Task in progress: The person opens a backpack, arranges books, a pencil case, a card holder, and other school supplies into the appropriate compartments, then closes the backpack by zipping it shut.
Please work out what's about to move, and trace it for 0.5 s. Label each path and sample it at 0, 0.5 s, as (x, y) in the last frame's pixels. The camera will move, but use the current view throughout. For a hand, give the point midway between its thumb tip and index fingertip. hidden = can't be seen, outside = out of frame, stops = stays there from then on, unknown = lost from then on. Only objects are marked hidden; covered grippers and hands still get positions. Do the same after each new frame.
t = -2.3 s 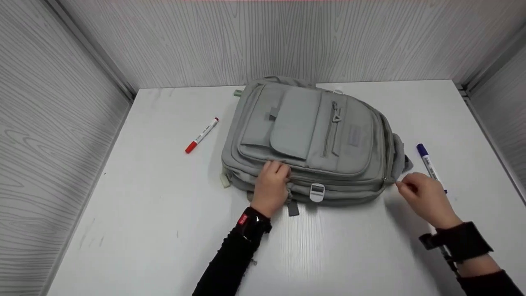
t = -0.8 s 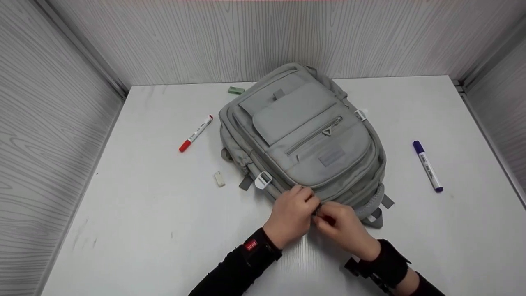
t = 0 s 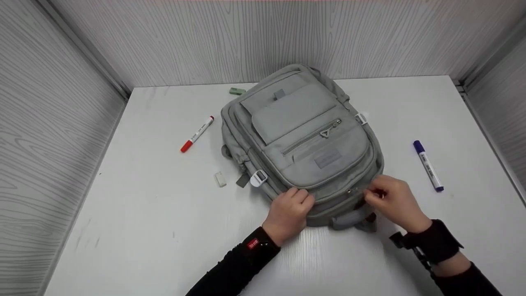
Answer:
left hand: (299, 199) (278, 197)
right hand: (367, 192) (380, 167)

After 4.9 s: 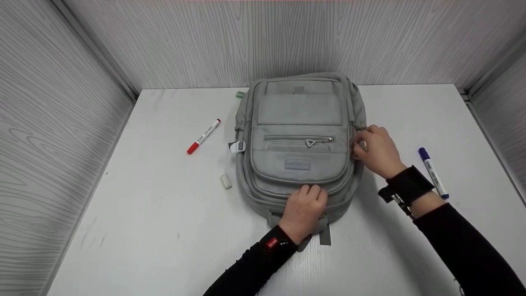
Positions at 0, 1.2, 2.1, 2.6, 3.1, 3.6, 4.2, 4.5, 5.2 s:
left hand: (315, 189) (314, 190) (320, 186) (313, 191) (279, 185) (239, 170) (236, 136) (236, 124) (237, 127)
right hand: (353, 141) (324, 187) (325, 188) (325, 175) stops

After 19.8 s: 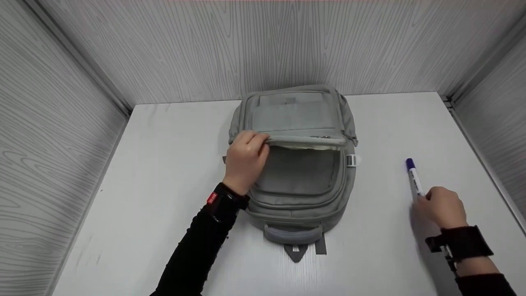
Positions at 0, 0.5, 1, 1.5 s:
blue-capped marker: (416, 182) (331, 172) hidden hidden
right hand: (416, 200) (344, 189) (307, 150) unknown

